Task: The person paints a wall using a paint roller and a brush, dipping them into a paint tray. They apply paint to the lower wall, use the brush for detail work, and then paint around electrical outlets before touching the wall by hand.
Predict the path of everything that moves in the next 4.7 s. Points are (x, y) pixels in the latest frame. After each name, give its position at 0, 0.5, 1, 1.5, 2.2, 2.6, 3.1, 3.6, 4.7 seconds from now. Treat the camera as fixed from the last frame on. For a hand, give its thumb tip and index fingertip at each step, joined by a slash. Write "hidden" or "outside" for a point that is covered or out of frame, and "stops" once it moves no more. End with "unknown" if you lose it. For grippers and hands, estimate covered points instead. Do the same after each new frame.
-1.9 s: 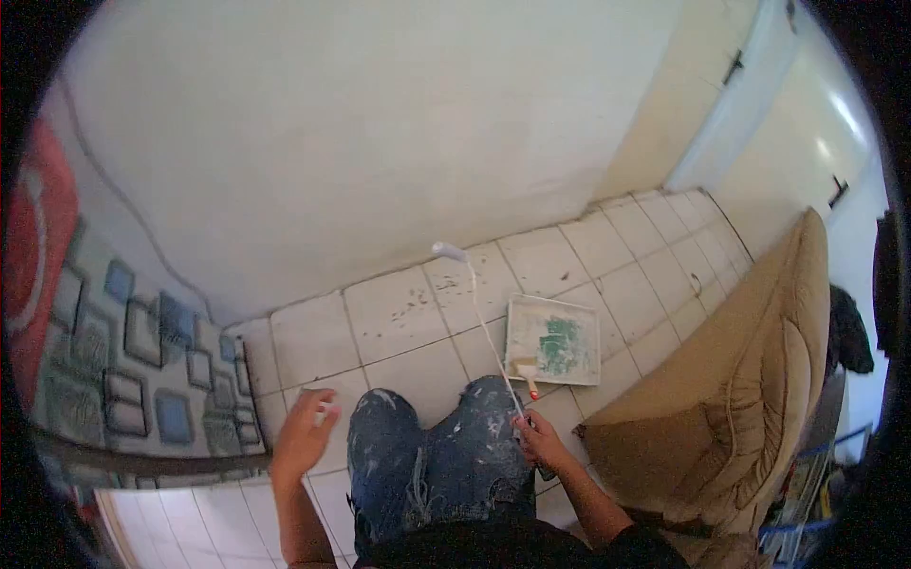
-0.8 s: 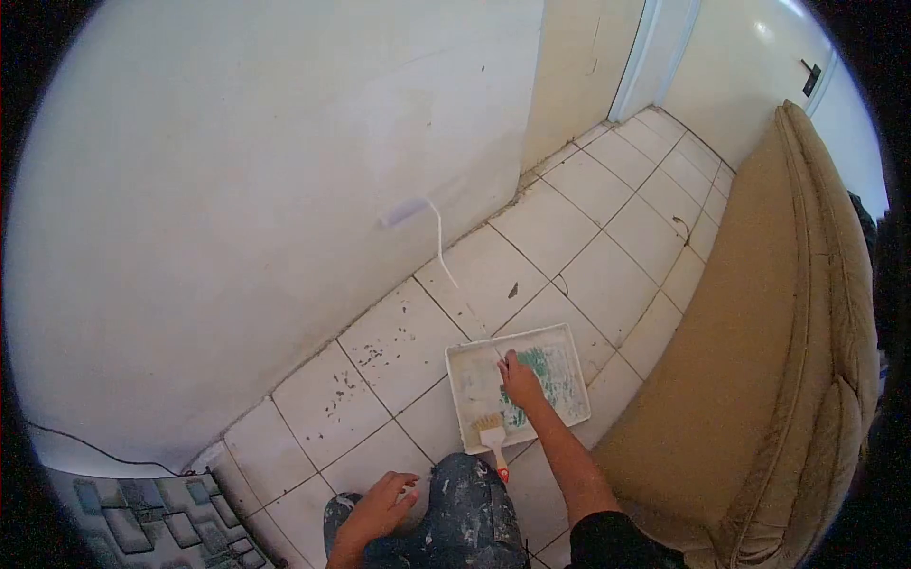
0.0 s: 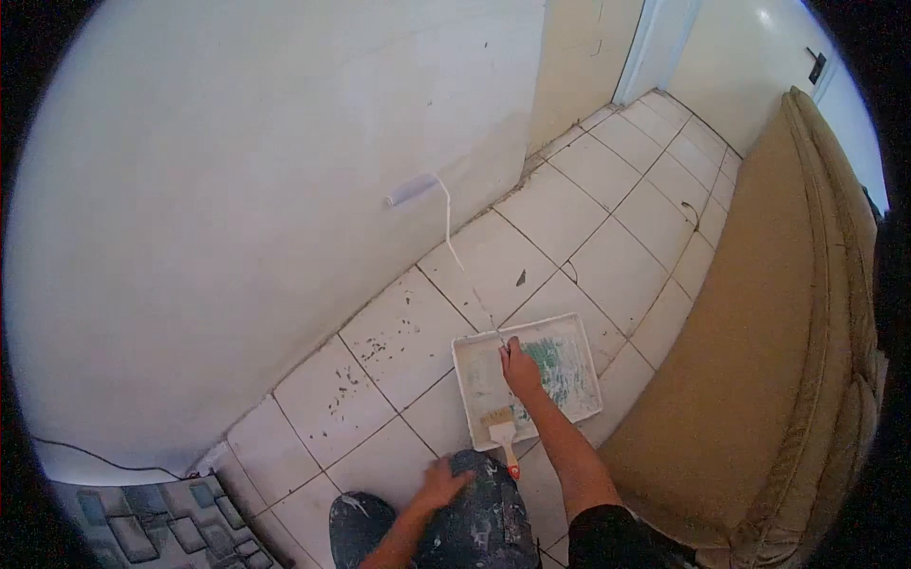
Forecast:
long-handled mini paint roller: (463, 267) (464, 237) (467, 203) (442, 272) (458, 264) (538, 140) (539, 130) (535, 180) (502, 186)
left hand: (473, 474)/(451, 453) (514, 478)/(473, 451) stops
right hand: (502, 348)/(511, 342) (500, 324)/(511, 319) (463, 297)/(476, 297) (462, 368)/(473, 366) (485, 363)/(496, 356) (535, 217)/(546, 221) (570, 231)/(583, 226) (573, 269)/(586, 261) (535, 303)/(545, 279)

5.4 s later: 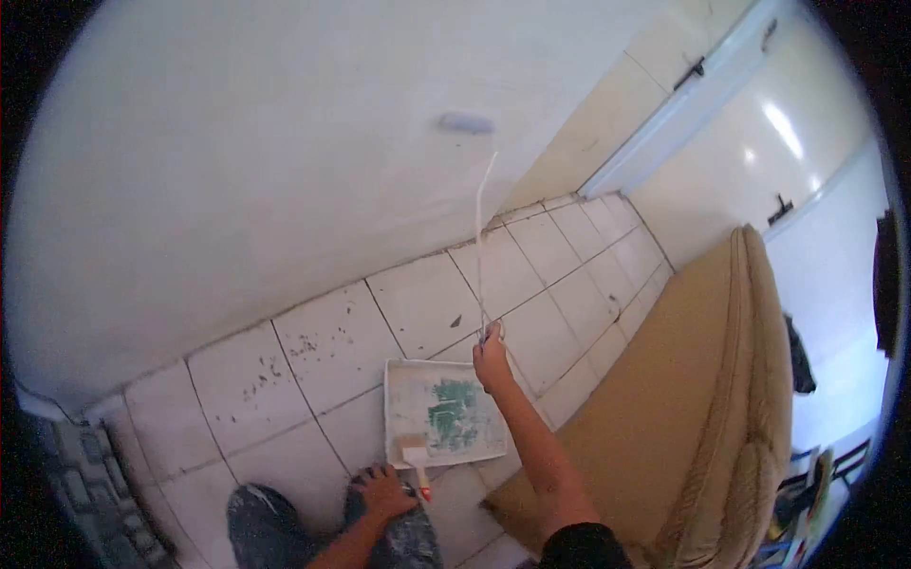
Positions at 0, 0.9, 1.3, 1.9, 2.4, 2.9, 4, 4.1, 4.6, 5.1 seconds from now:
long-handled mini paint roller: (480, 235) (439, 266) (443, 241) (451, 179) (354, 393) (412, 312) (365, 333) (371, 333) (453, 280) (487, 261)
right hand: (478, 344)/(490, 327) (457, 381)/(473, 361) (450, 353)/(466, 334) (433, 301)/(456, 281) (377, 474)/(370, 472) (392, 374)/(390, 386) (376, 432)/(379, 434) (385, 430)/(387, 436) (424, 337)/(425, 347) (462, 324)/(462, 329)

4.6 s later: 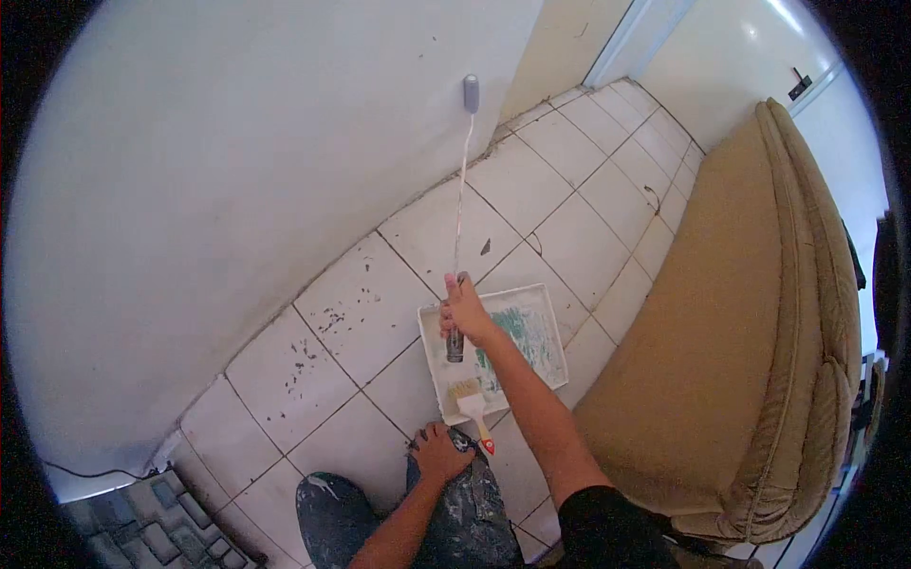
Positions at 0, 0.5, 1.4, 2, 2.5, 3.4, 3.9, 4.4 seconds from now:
long-handled mini paint roller: (461, 206) (496, 174) (562, 367) (518, 400) (540, 467) (572, 446) (572, 482) (564, 438)
left hand: (472, 452)/(440, 425) (475, 451)/(441, 423) (448, 444)/(425, 422) (261, 546)/(267, 531) (277, 556)/(283, 544) (274, 568)/(278, 556) (258, 547)/(263, 533) (277, 554)/(280, 539)
right hand: (444, 279)/(450, 289) (485, 253)/(488, 258) (594, 453)/(596, 426) (546, 453)/(542, 431) (577, 503)/(572, 483) (606, 462)/(611, 462) (615, 499)/(616, 491) (584, 462)/(587, 451)

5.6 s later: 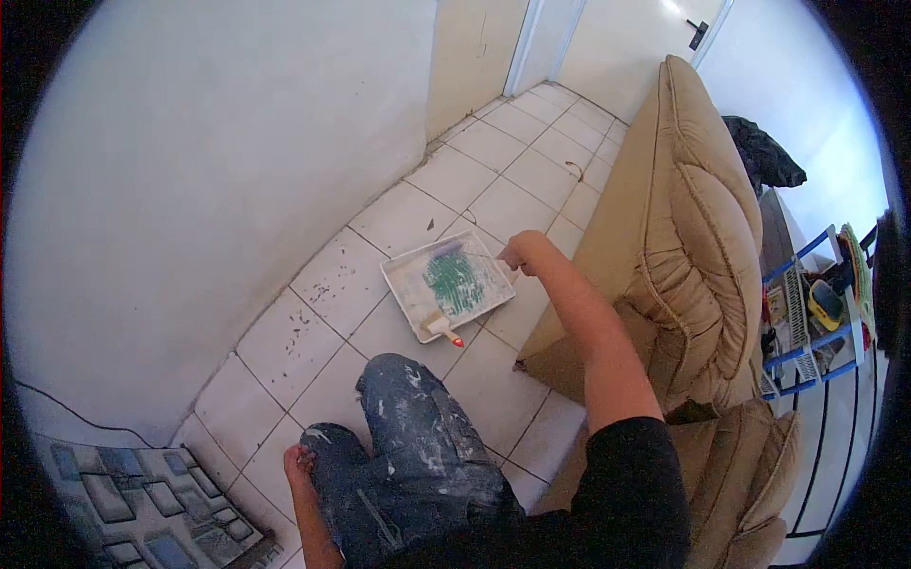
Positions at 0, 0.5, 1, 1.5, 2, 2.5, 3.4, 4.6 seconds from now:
long-handled mini paint roller: (484, 253) (482, 252) (497, 241) (450, 123) (438, 155) (420, 121) (443, 129) (430, 109)
left hand: (292, 446)/(298, 446) (300, 440)/(302, 439) (296, 435)/(297, 434) (293, 422)/(295, 423) (313, 379)/(313, 379) (336, 367)/(333, 365) (336, 360)/(336, 356) (340, 354)/(340, 352)
right hand: (519, 267)/(501, 263) (523, 259)/(510, 256) (534, 235)/(547, 235) (485, 122)/(504, 136) (479, 168)/(492, 182) (429, 161)/(424, 184) (461, 169)/(465, 190) (429, 154)/(435, 164)

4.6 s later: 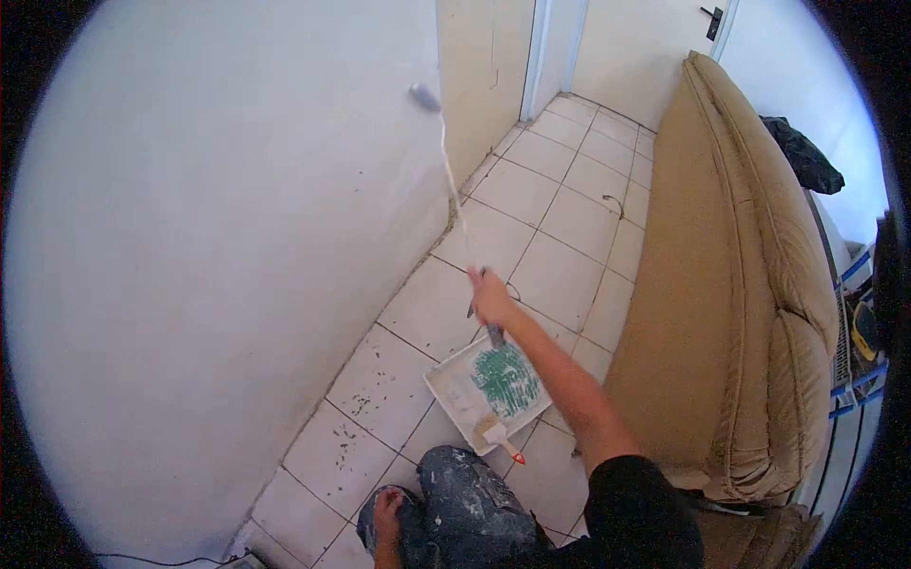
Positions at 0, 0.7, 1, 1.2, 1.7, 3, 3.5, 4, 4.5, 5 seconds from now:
long-handled mini paint roller: (457, 203) (452, 248) (408, 328) (443, 265) (427, 269) (387, 297) (341, 389) (414, 309) (439, 220) (446, 218)
left hand: (400, 499)/(399, 494) (403, 503)/(400, 497) (403, 502)/(401, 496) (401, 501)/(399, 494) (398, 500)/(395, 493) (389, 502)/(388, 499) (392, 504)/(390, 501) (388, 502)/(388, 499) (373, 491)/(378, 489) (367, 447)/(369, 437)
right hand: (466, 272)/(475, 278) (461, 307)/(463, 285) (447, 403)/(444, 374) (455, 324)/(457, 299) (434, 331)/(439, 307) (374, 378)/(394, 332) (357, 497)/(370, 448) (426, 386)/(433, 351) (444, 277)/(451, 255) (449, 278)/(456, 253)

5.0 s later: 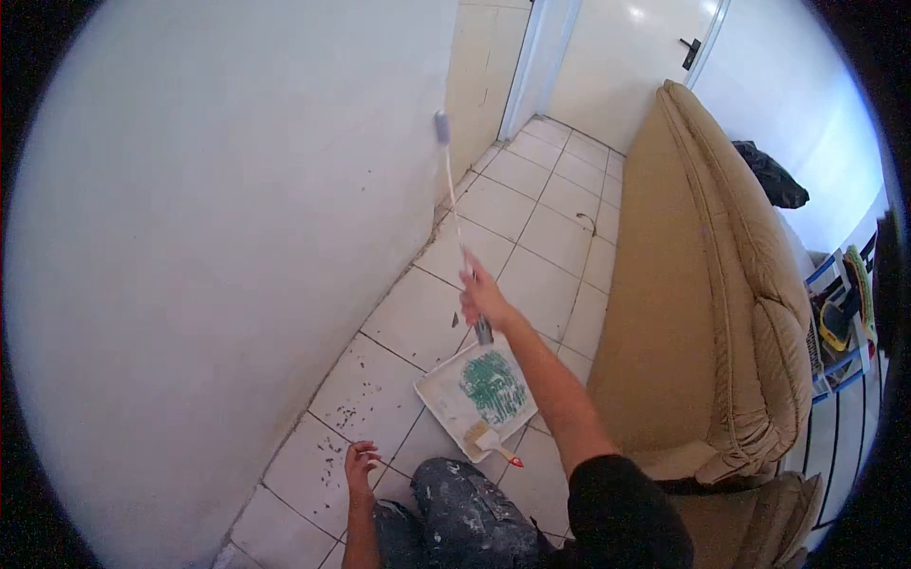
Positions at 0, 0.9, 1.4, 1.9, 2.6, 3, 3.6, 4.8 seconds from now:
long-handled mini paint roller: (457, 220) (430, 311) (448, 361) (532, 375) (521, 371) (520, 406) (505, 442) (431, 339)
left hand: (369, 456)/(369, 446) (378, 472)/(378, 464) (375, 507)/(376, 500) (326, 514)/(330, 509) (337, 561)/(336, 555) outside/(341, 566) outside/(370, 566) (320, 545)/(323, 542)
right hand: (460, 278)/(464, 256) (460, 393)/(458, 362) (466, 421)/(463, 405) (603, 367)/(607, 361) (573, 351)/(565, 352) (570, 417)/(564, 418) (537, 485)/(532, 478) (450, 373)/(440, 362)

